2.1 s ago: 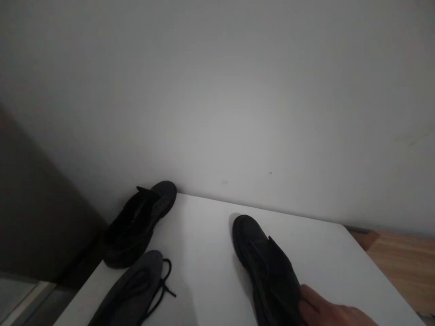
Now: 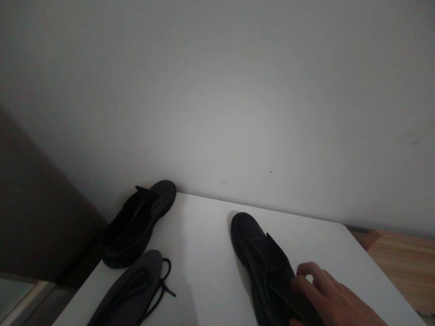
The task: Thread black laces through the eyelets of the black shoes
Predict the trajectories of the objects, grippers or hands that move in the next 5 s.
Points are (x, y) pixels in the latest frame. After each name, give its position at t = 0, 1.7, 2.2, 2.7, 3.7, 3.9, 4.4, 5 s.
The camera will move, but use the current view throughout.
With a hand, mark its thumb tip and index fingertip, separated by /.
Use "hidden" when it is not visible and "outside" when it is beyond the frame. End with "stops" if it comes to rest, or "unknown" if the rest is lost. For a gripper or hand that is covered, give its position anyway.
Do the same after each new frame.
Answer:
black leather shoe: hidden hidden hidden (281, 284) (274, 297) (272, 296) (268, 294) (264, 287)

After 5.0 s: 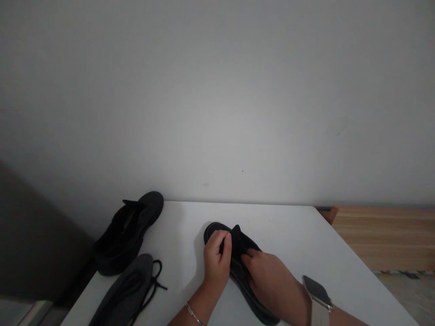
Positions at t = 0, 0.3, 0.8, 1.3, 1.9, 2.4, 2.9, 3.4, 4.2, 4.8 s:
black leather shoe: (238, 265) (238, 267) (239, 268) (245, 271) (245, 272) (243, 270) (243, 275) (245, 275) (242, 273) (243, 280)
black shoelace: (126, 288) (126, 288) (126, 288) (126, 288) (126, 288) (126, 288) (126, 288) (126, 288) (113, 305) outside
dark gray insole: hidden hidden hidden (256, 279) (255, 279) (250, 271) (247, 287) hidden hidden hidden
left hand: (228, 235)/(233, 244) (228, 234)/(233, 245) (229, 235)/(233, 245) (228, 234)/(233, 244) (229, 234)/(233, 243) (230, 236)/(235, 244) (229, 239)/(238, 249) (259, 266)/(255, 274) (111, 307)/(110, 299) (108, 316)/(111, 300)
right hand: (253, 266)/(244, 270) (255, 265)/(244, 271) (253, 273)/(243, 273) (291, 299)/(277, 319) (286, 316)/(278, 318) (275, 322)/(252, 285) outside outside/(242, 312) (245, 321)/(242, 318) (247, 321)/(240, 297)

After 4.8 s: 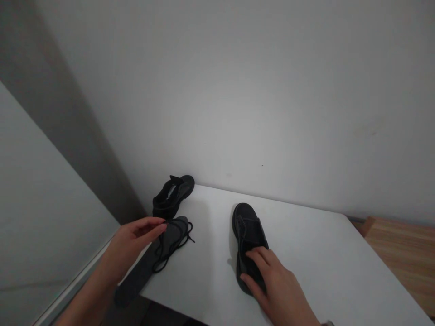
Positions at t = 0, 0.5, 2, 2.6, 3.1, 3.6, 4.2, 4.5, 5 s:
black shoelace: (167, 243) (236, 290) hidden (257, 270) (237, 193) (232, 207) (242, 209) stops
left hand: (166, 226)/(165, 224) (234, 290)/(228, 292) unknown
right hand: (248, 271)/(245, 255) (239, 302)/(238, 288) unknown

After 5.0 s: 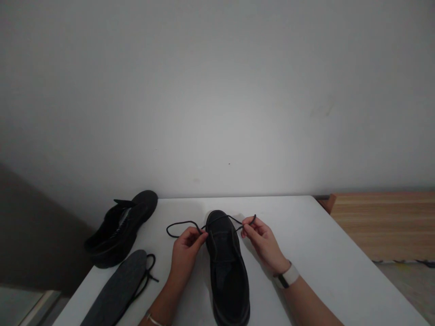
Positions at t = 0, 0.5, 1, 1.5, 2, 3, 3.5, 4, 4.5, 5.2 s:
black leather shoe: (227, 267) (227, 267) (227, 267) (227, 267) (227, 267) (226, 273) (228, 257) (226, 257) (220, 301) (220, 301)
black shoelace: (211, 223) (213, 221) (215, 220) (217, 220) (217, 222) (218, 225) (233, 229) (231, 228) (231, 240) (220, 256)
left hand: (208, 232)/(202, 238) (207, 235)/(208, 235) (209, 236)/(211, 232) (208, 236)/(213, 231) (205, 234)/(203, 219) (213, 237)/(215, 244) (217, 236)/(214, 237) (218, 228)/(219, 232) (231, 239)/(233, 245) (198, 212)/(201, 205)
right hand: (245, 224)/(243, 224) (237, 229)/(237, 231) (239, 236)/(232, 237) (240, 233)/(239, 228) (243, 240)/(240, 233) (219, 243)/(218, 241) (187, 325)/outside (205, 310)/(208, 315) (238, 249)/(237, 237) (235, 237)/(241, 232)

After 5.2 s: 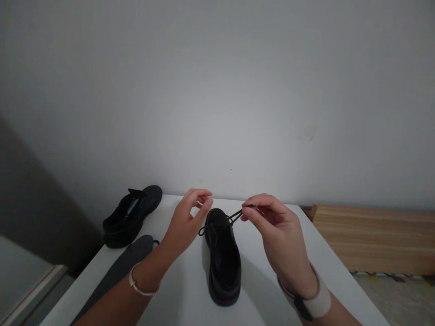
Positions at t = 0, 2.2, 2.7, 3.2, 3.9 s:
black shoelace: (231, 219) (243, 209) (244, 204) (240, 228) (232, 233)
left hand: (210, 200)/(210, 196) (231, 235)/(224, 211) (240, 190)/(245, 194) (214, 256)/(210, 252) (205, 209)/(218, 223)
right hand: (241, 208)/(245, 206) (261, 195)/(275, 192) (252, 186)/(259, 183) (251, 209)/(258, 204) (245, 222)/(240, 223)

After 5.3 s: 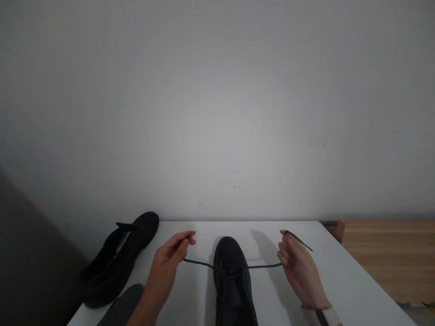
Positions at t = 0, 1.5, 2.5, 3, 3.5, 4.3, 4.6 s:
left hand: (188, 239)/(192, 233) (213, 266)/(215, 273) (210, 272)/(215, 279) (216, 271)/(221, 272) (215, 273)/(223, 271) (216, 277)/(227, 266) (215, 274)/(226, 265)
right hand: (286, 233)/(281, 233) (252, 258)/(250, 263) (254, 268)/(259, 273) (252, 275)/(254, 279) (251, 272)/(244, 275) (254, 294)/(235, 267) (251, 278)/(235, 266)

